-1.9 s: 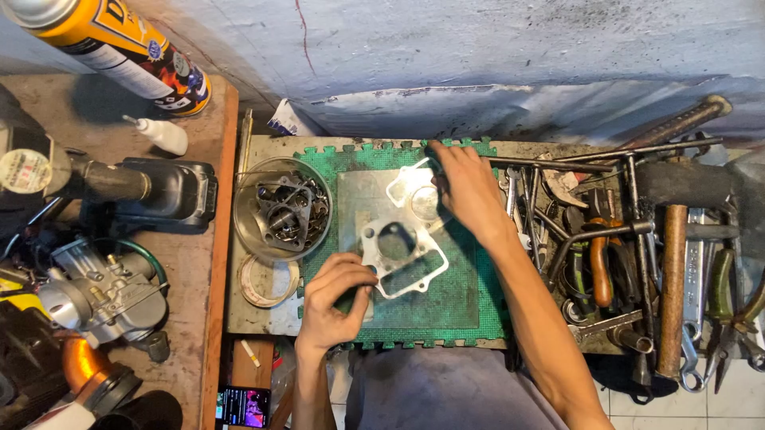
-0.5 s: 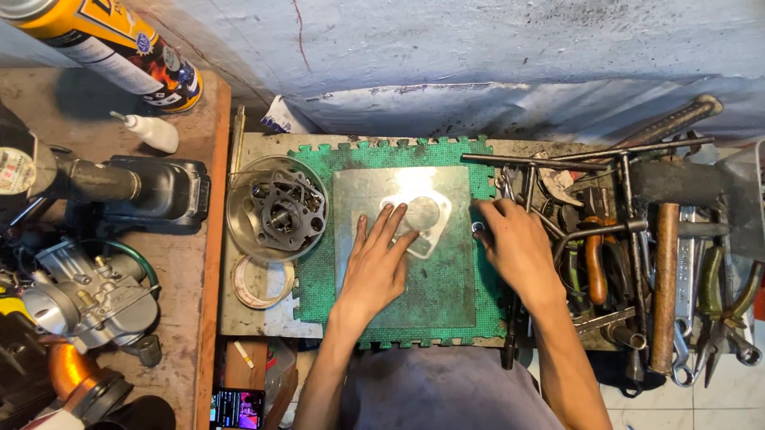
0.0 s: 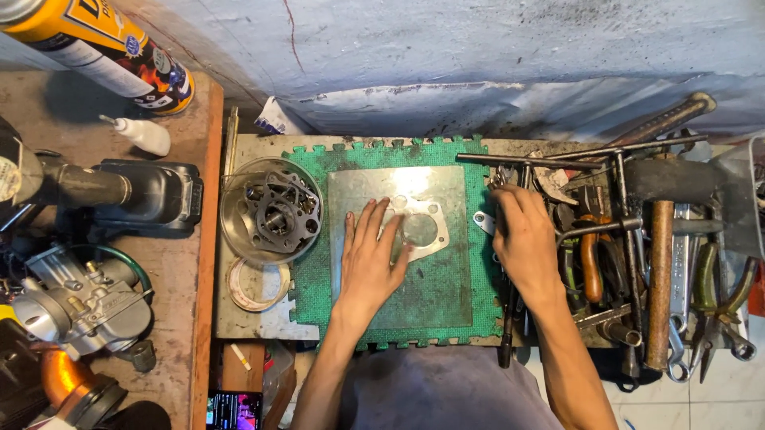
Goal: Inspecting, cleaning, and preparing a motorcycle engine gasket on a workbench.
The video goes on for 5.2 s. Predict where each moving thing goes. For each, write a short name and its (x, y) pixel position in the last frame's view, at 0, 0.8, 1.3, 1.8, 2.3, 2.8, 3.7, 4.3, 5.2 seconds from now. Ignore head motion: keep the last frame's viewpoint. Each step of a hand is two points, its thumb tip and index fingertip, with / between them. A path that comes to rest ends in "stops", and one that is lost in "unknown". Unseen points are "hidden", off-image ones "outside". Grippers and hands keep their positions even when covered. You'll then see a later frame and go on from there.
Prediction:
folded dark sandpaper: hidden (469, 207) (474, 205) (431, 211) (430, 259) (437, 231) (434, 264) (437, 223) (431, 212)
left hand: (398, 243)/(402, 219) (420, 262)/(393, 206) (420, 253)/(410, 211) (405, 250)/(408, 207) (421, 260)/(416, 251) (448, 271)/(449, 259) (429, 269)/(419, 264) (416, 241)/(405, 215) (421, 251)/(402, 190)
right hand: (504, 221)/(496, 192) (466, 215)/(470, 197) (474, 216)/(474, 194) (446, 231)/(436, 204) (432, 258)/(430, 242) (448, 247)/(446, 229) (437, 272)/(433, 256) (461, 241)/(443, 210) (429, 242)/(420, 224)

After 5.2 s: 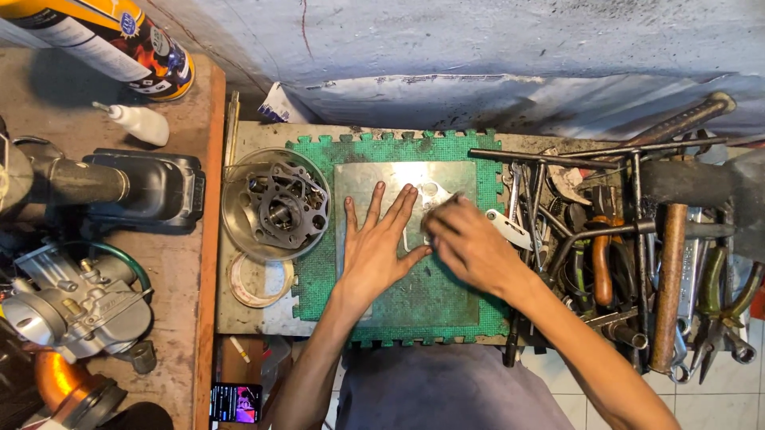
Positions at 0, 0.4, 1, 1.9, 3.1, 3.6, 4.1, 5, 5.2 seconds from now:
folded dark sandpaper: (440, 213) (437, 234) (443, 224) (441, 206) (435, 223) (438, 217) (444, 195) (432, 230) (442, 209)
left hand: (429, 252)/(411, 188) (429, 254)/(413, 189) (428, 254)/(412, 187) (431, 256)/(413, 189) (428, 263)/(423, 202) (431, 261)/(409, 184) stops
right hand: (437, 243)/(429, 224) (437, 260)/(423, 241) (440, 258)/(427, 234) (452, 223)/(444, 199) (449, 258)/(428, 234) (450, 257)/(432, 234) (454, 231)/(434, 205) (445, 272)/(426, 245) (449, 249)/(427, 223)

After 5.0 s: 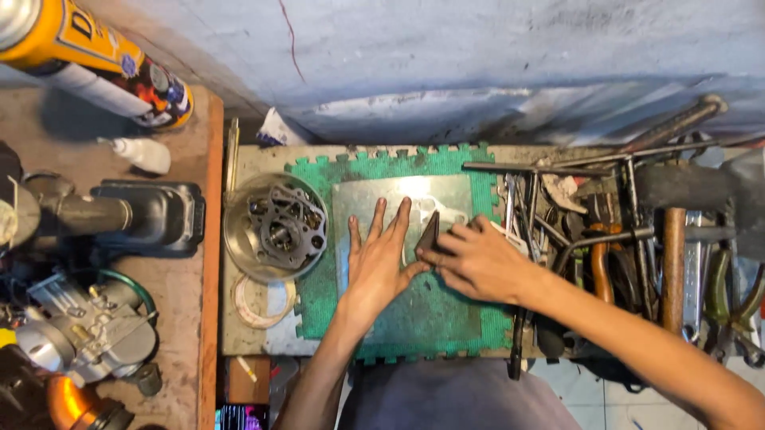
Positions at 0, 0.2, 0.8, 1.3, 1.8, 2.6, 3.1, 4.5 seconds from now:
silver metal engine gasket: (428, 227) (429, 226) (430, 225) (430, 214) (431, 186) (431, 174) (421, 157) (412, 158)
folded dark sandpaper: (428, 235) (437, 214) (438, 226) (433, 205) (436, 178) (437, 167) (429, 144) (420, 140)
rectangular glass plate: (406, 257) (406, 257) (406, 257) (406, 257) (406, 240) (403, 230) (403, 218) (402, 212)
left hand: (426, 265)/(402, 193) (427, 266)/(403, 194) (429, 266)/(403, 193) (429, 254)/(415, 189) (430, 228)/(418, 168) (421, 210)/(417, 162) (418, 188)/(409, 141) (404, 191)/(400, 136)
right hand: (443, 277)/(423, 250) (445, 253)/(422, 229) (446, 263)/(424, 238) (436, 263)/(420, 210) (438, 228)/(424, 183) (429, 211)/(424, 174) (423, 185)/(416, 153) (409, 178)/(409, 152)

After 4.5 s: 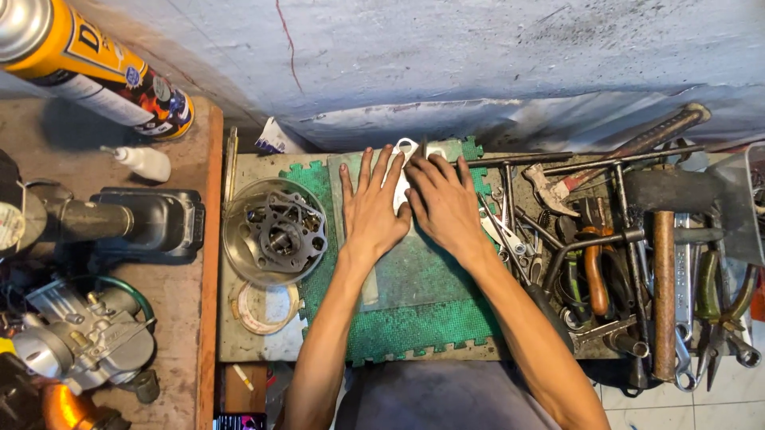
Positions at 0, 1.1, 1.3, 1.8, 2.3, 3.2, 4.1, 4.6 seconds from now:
silver metal engine gasket: (412, 173) (423, 205) (419, 203) (418, 207) (417, 207) (419, 206) (416, 209) (413, 239)
folded dark sandpaper: (420, 155) (427, 219) (434, 224) (413, 202) (418, 196) (429, 185) (430, 193) (425, 227)
left hand: (404, 205)/(400, 152) (418, 237)/(402, 186) (414, 237)/(400, 182) (420, 246)/(404, 186) (420, 244)/(404, 183) (420, 245)/(401, 183) (415, 241)/(407, 206) (427, 251)/(398, 211)
right hand: (409, 192)/(409, 167) (434, 240)/(430, 214) (437, 247)/(434, 220) (433, 233)/(411, 199) (437, 225)/(415, 191) (444, 213)/(427, 179) (448, 223)/(429, 190) (441, 248)/(420, 224)

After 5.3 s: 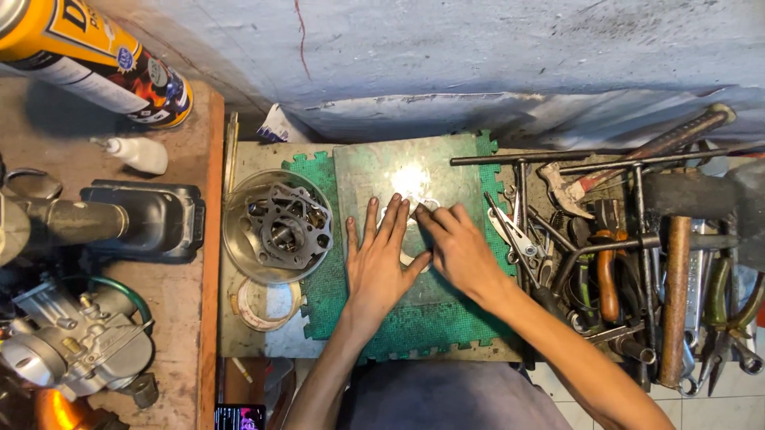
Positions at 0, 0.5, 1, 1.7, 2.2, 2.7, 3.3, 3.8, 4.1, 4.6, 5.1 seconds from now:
silver metal engine gasket: (412, 235) (413, 237) (413, 238) (412, 236) (412, 237) (412, 236) (413, 236) (412, 237) (414, 237) (412, 257) (412, 245)
folded dark sandpaper: (421, 211) (426, 211) (430, 202) (429, 206) (417, 197) (429, 202) (433, 204) (432, 212) (448, 226) (498, 201) (498, 201)
left hand: (432, 254)/(405, 199) (433, 253)/(403, 197) (436, 254)/(402, 197) (435, 257)/(405, 200) (433, 254)/(399, 197) (435, 255)/(397, 196) (438, 255)/(399, 196) (432, 255)/(398, 195) (434, 258)/(401, 199) (427, 288)/(425, 213) (406, 277)/(426, 247)
right hand: (436, 244)/(422, 208) (449, 240)/(426, 206) (449, 229)/(429, 198) (451, 228)/(430, 199) (438, 227)/(416, 191) (447, 231)/(427, 194) (448, 227)/(433, 199) (447, 241)/(430, 209) (460, 238)/(447, 223) (430, 252)/(426, 222) (515, 249)/(524, 220)

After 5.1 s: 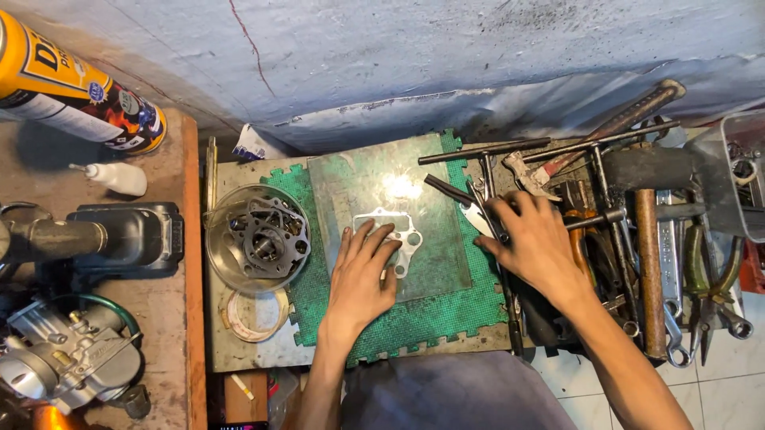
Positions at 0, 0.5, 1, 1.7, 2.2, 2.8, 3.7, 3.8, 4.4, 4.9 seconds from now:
silver metal engine gasket: (386, 241) (390, 239) (383, 231) (387, 235) (383, 233) (381, 229) (390, 233) (387, 232) (389, 223) (390, 224)
flat metal scraper blade: (477, 219) (479, 203) (470, 199) (408, 218) (408, 233) (411, 221) (423, 210) (415, 223) (415, 212) (411, 220)
left hand: (384, 273)/(400, 242) (413, 265)/(405, 249) (381, 257)/(399, 236) (403, 255)/(391, 201) (402, 254)/(386, 199) (407, 250)/(386, 201) (402, 265)/(390, 209) (406, 257)/(394, 207) (412, 243)/(399, 195) (413, 242)/(399, 195)
right hand: (487, 236)/(491, 208) (482, 224)/(490, 194) (468, 206)/(470, 190) (432, 223)/(411, 205) (435, 232)/(413, 220) (439, 239)/(419, 221) (439, 220)/(432, 204) (436, 227)/(427, 215) (437, 226)/(428, 211) (429, 223)/(418, 208)

